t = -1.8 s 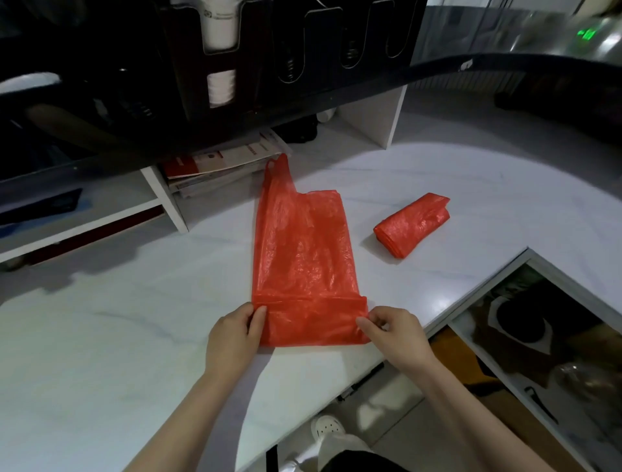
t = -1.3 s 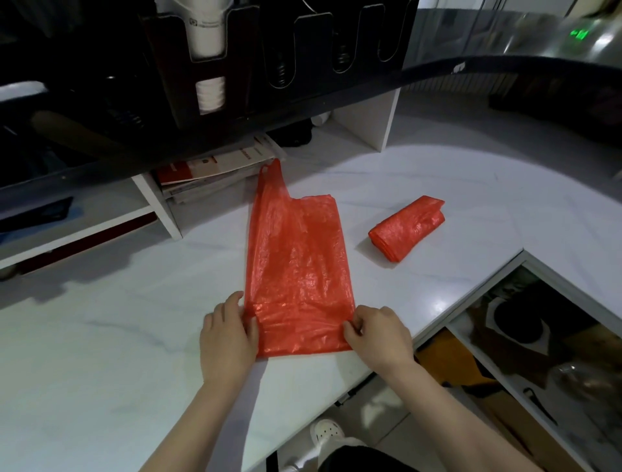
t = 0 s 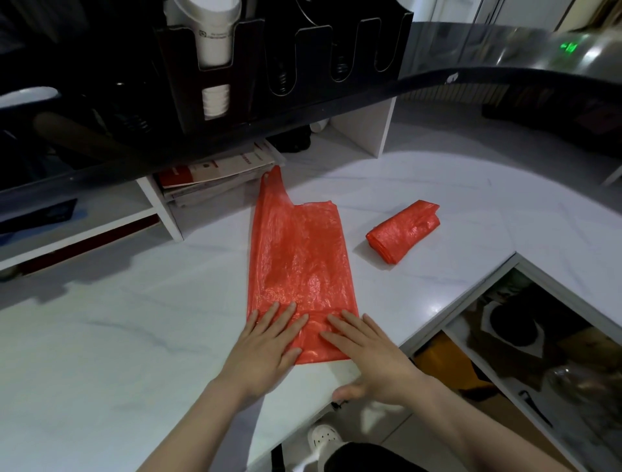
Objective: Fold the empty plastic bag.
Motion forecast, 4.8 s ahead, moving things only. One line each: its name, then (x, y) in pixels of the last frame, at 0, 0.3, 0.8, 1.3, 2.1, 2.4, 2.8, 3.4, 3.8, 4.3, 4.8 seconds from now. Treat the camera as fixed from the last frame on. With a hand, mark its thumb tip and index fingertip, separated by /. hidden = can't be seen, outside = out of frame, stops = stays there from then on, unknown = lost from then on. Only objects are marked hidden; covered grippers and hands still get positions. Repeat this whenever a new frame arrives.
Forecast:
red plastic bag with handles: (301, 275) (306, 281) (309, 285) (303, 276) (300, 275) (297, 277) (295, 278) (291, 272) (295, 270) (297, 276) (302, 279)
left hand: (299, 344)/(303, 309) (304, 352)/(309, 316) (305, 383)/(301, 324) (272, 341)/(280, 328) (262, 336)/(256, 293) (267, 337)/(281, 301) (284, 347)/(276, 305) (243, 330)/(254, 318) (248, 314)/(251, 315) (247, 305)/(246, 312) (251, 318)/(251, 281)
right hand: (330, 396)/(320, 325) (351, 380)/(324, 337) (364, 342)/(346, 338) (354, 336)/(352, 316) (343, 311)/(356, 284) (335, 317)/(324, 288) (321, 341)/(323, 293) (335, 305)/(338, 292) (348, 309)/(350, 305) (342, 302)/(346, 308) (345, 313)/(350, 285)

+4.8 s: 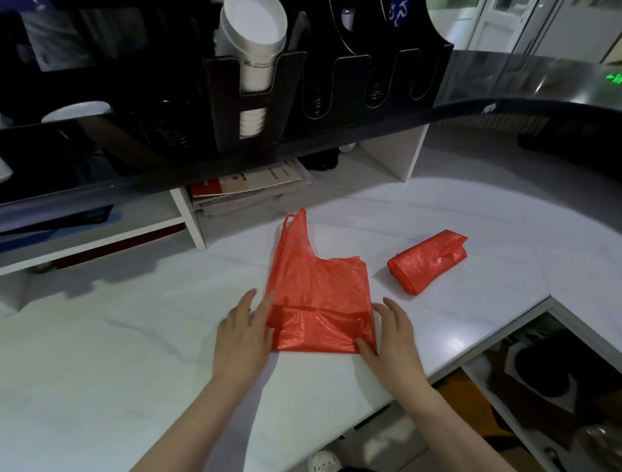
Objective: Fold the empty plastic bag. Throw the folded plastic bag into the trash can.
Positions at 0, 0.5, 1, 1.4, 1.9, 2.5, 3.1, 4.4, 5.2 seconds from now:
red plastic bag with handles: (319, 301) (317, 303) (311, 307) (313, 312) (309, 318) (309, 324) (311, 321) (323, 307) (412, 244)
folded red plastic bag bundle: (428, 262) (428, 262) (428, 262) (428, 262) (428, 262) (428, 262) (428, 262) (428, 262) (509, 274)
left hand: (264, 336)/(268, 298) (303, 355)/(296, 306) (272, 318)/(262, 303) (271, 336)/(279, 307) (291, 353)/(278, 304) (272, 326)/(256, 297) (273, 322)/(267, 314) (305, 331)/(293, 291) (391, 279)/(399, 272)
right hand: (360, 341)/(367, 313) (344, 346)/(347, 314) (355, 321)/(366, 303) (364, 335)/(346, 300) (351, 336)/(337, 308) (349, 314)/(359, 289) (349, 308)/(359, 298) (400, 287)/(418, 248) (472, 293)/(475, 282)

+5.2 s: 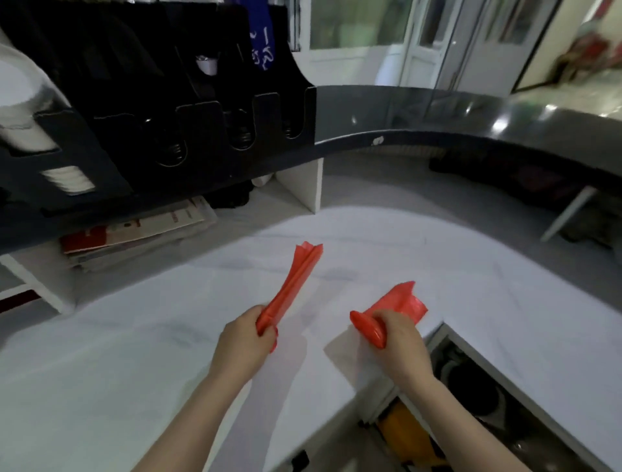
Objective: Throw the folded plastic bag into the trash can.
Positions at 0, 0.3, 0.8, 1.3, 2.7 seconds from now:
red plastic bag with handles: (291, 289) (369, 323) outside hidden hidden
folded red plastic bag bundle: (391, 311) (481, 410) outside hidden hidden
left hand: (268, 331)/(277, 322) (343, 354)/(355, 341) outside unknown
right hand: (361, 334)/(363, 321) (480, 419)/(494, 407) unknown

